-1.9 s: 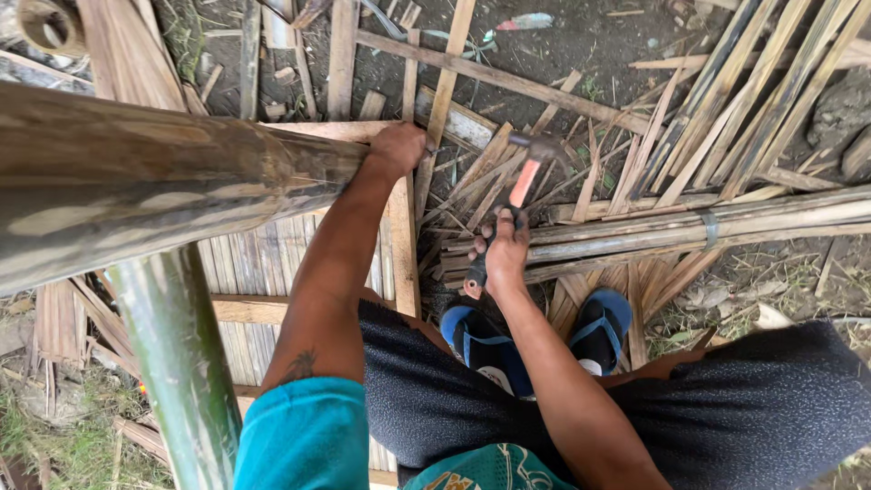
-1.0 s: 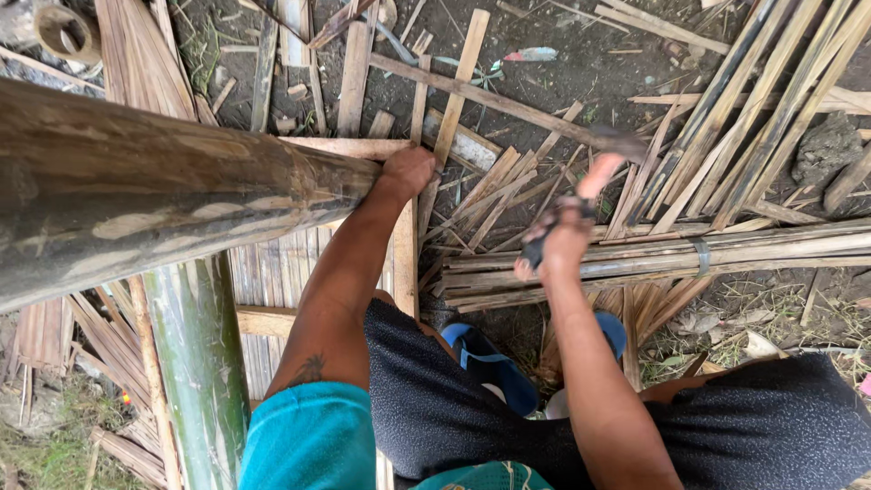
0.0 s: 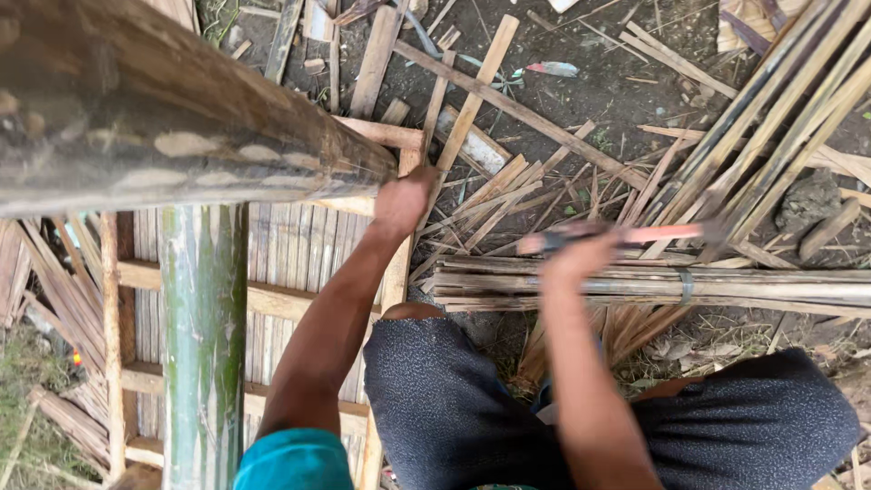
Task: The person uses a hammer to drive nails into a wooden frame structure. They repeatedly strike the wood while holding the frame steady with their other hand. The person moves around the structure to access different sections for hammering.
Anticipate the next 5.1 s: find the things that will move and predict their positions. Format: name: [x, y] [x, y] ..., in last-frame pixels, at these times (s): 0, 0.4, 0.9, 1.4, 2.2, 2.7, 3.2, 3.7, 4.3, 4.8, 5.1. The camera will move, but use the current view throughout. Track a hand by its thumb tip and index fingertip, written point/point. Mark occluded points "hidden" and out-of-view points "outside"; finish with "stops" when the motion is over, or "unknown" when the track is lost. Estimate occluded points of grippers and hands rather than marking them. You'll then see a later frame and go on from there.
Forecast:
claw hammer with orange and black handle: [626, 235] [713, 200] [739, 202] [725, 196] [500, 201] [494, 206] [488, 213] [489, 213] [589, 195] [593, 188] [443, 231]
bamboo and wood frame with slatted panel: [256, 297] [257, 299] [263, 295] [260, 295] [228, 298] [227, 300] [233, 301] [231, 297] [239, 295] stops
left hand: [424, 190]/[430, 181] [409, 224]/[373, 220] [412, 220]/[390, 229] [413, 219]/[393, 222] [418, 210]/[397, 211] [418, 209]/[397, 207] [413, 215]/[393, 214] [412, 216]/[393, 217] [413, 217]/[397, 216] [414, 216]/[395, 213] [414, 220]/[395, 221]
right hand: [617, 238]/[589, 235] [673, 197]/[663, 194] [713, 187]/[689, 186] [685, 187]/[675, 183] [495, 219]/[482, 221] [486, 220]/[477, 223] [476, 218]/[469, 226] [490, 210]/[472, 229] [585, 183]/[566, 200] [579, 177]/[567, 193] [430, 224]/[422, 239]

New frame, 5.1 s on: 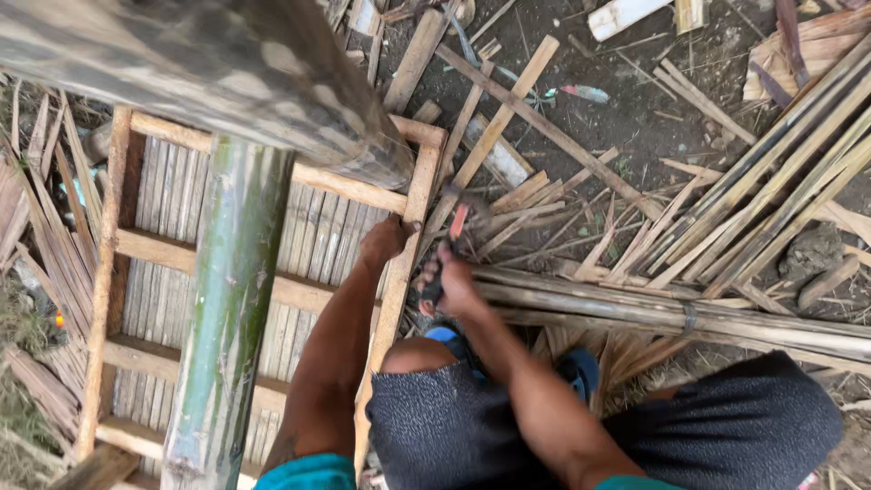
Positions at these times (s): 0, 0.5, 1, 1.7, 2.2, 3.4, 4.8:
claw hammer with orange and black handle: [452, 237] [456, 224] [542, 241] [501, 248] [538, 257] [681, 236] [579, 234]
bamboo and wood frame with slatted panel: [238, 272] [244, 270] [265, 269] [265, 269] [265, 269] [265, 269] [244, 271]
bunch of metal nails: hidden hidden [370, 255] [449, 181] [440, 179] hidden hidden
left hand: [420, 226]/[400, 225] [419, 223]/[401, 221] [368, 240]/[379, 229] [448, 185]/[456, 181] [436, 180]/[447, 181] [414, 212]/[405, 200] [425, 240]/[398, 234]
right hand: [439, 228]/[430, 242] [471, 219]/[447, 233] [528, 237]/[503, 246] [494, 248]/[476, 266] [514, 257]/[500, 263] [669, 230]/[634, 245] [558, 230]/[553, 241]

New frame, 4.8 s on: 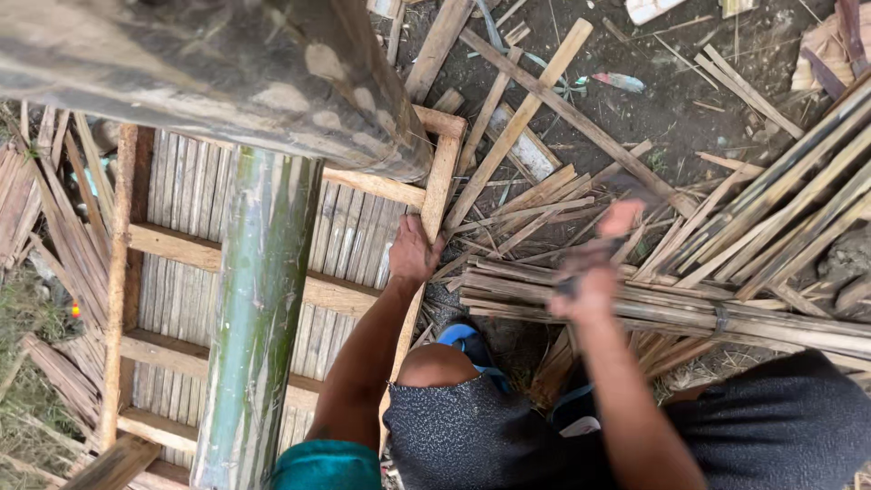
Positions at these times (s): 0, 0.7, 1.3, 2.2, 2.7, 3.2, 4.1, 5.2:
claw hammer with orange and black handle: [610, 234] [629, 251] [472, 240] [604, 236] [632, 241] [559, 238] outside outside
bamboo and wood frame with slatted panel: [259, 267] [260, 267] [262, 268] [258, 267] [259, 266] [258, 264] [281, 317] [281, 317]
bunch of metal nails: hidden hidden hidden hidden hidden hidden [536, 324] outside
left hand: [444, 233]/[416, 226] [445, 234]/[420, 224] [446, 234]/[421, 221] [447, 234]/[423, 220] [447, 233]/[421, 221] [450, 229]/[423, 215] [553, 297]/[545, 265] outside
right hand: [587, 229]/[581, 240] [586, 209]/[579, 211] [450, 234]/[448, 245] [575, 195]/[554, 211] [599, 207]/[566, 219] [528, 195]/[513, 216] [827, 370]/[863, 398] outside

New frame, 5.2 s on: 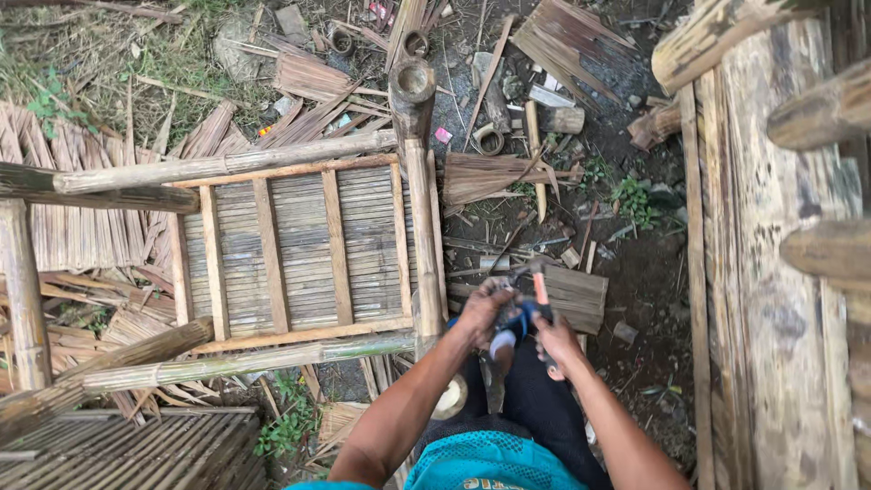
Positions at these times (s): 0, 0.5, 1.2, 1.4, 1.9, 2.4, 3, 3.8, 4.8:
claw hammer with orange and black handle: [543, 302] [512, 235] [484, 197] [499, 190] [492, 187] [515, 185] [474, 187] [551, 169] [548, 159]
bamboo and wood frame with slatted panel: [299, 252] [299, 252] [299, 252] [299, 252] [299, 252] [299, 252] [299, 252] [327, 251] [328, 246]
bunch of metal nails: [498, 291] [471, 241] hidden hidden hidden hidden hidden hidden hidden
left hand: [513, 290]/[511, 285] [482, 232]/[475, 226] [440, 169]/[437, 172] [433, 168]/[433, 171] [428, 170]/[425, 172] [430, 171]/[428, 174] [431, 171]/[430, 175] [433, 208]/[408, 198] [432, 211]/[414, 206]
right hand: [533, 314]/[536, 322] [509, 240]/[508, 253] [479, 195]/[474, 200] [496, 194]/[492, 197] [485, 194]/[484, 196] [498, 190]/[496, 193] [473, 188]/[473, 193] [541, 170]/[531, 178] [539, 157]/[536, 165]

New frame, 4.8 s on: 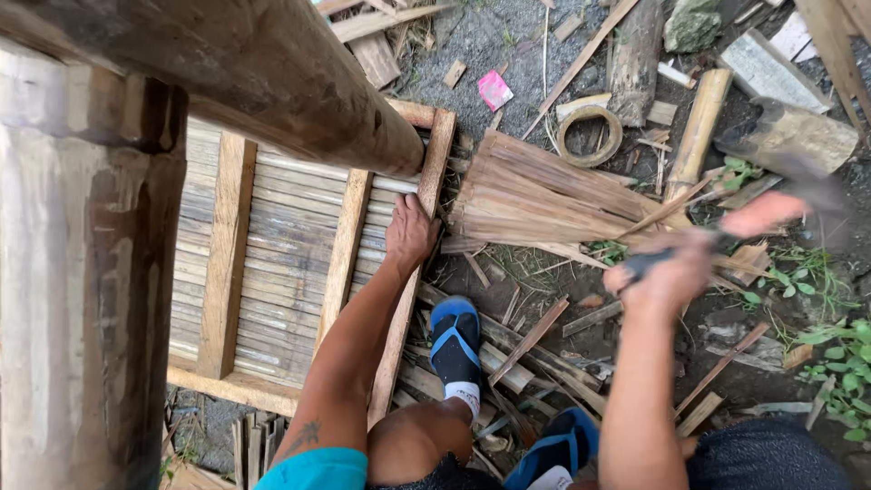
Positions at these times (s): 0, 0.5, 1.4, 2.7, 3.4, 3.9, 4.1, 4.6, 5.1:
claw hammer with orange and black handle: [725, 230] [762, 220] [539, 208] [519, 245] [510, 252] [577, 240] [557, 253] [498, 224] [527, 227]
bunch of metal nails: hidden hidden hidden [430, 222] [449, 176] hidden hidden hidden hidden
left hand: [440, 221]/[412, 202] [438, 222]/[412, 202] [436, 218]/[409, 199] [426, 205]/[432, 197] [465, 185]/[459, 184] [448, 154]/[442, 159] [447, 153]/[449, 160] [448, 157]/[446, 161] [456, 165]/[450, 163]
right hand: [703, 215]/[687, 231] [724, 203]/[700, 225] [530, 207]/[518, 222] [497, 264]/[501, 268] [491, 272]/[494, 279] [551, 259]/[545, 254] [528, 254]/[524, 252] [497, 248]/[496, 252] [515, 240]/[509, 248]

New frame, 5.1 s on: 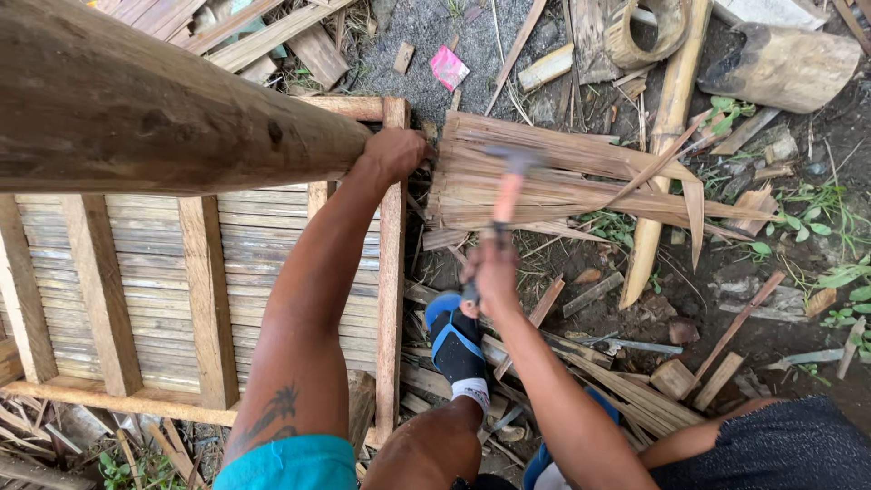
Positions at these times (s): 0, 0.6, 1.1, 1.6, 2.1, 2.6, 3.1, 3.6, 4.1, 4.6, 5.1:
claw hammer with orange and black handle: [502, 214] [668, 231] [712, 245] [798, 232] [683, 189] [699, 177] [636, 169] [568, 170] [520, 199] [512, 203] [486, 234]
bamboo and wood frame with slatted panel: [204, 265] [200, 262] [203, 259] [201, 262] [200, 263] [179, 262] [183, 265] [184, 256] [184, 261] [217, 316] [231, 295]
left hand: [425, 158]/[420, 156] [406, 212]/[372, 197] [407, 220]/[379, 209] [410, 216]/[385, 207] [412, 213]/[387, 203] [414, 212]/[389, 200] [410, 208]/[390, 199] [412, 208]/[392, 200] [413, 211]/[388, 197] [423, 278]/[403, 265] [282, 266]/[295, 251]
right hand: [492, 230]/[487, 239] [611, 229]/[600, 226] [664, 221]/[628, 226] [763, 208]/[705, 207] [653, 177]/[633, 186] [695, 171]/[650, 194] [640, 161]/[605, 186] [568, 165]/[546, 187] [482, 198]/[475, 213] [499, 223]/[507, 232] [484, 263]/[495, 268]

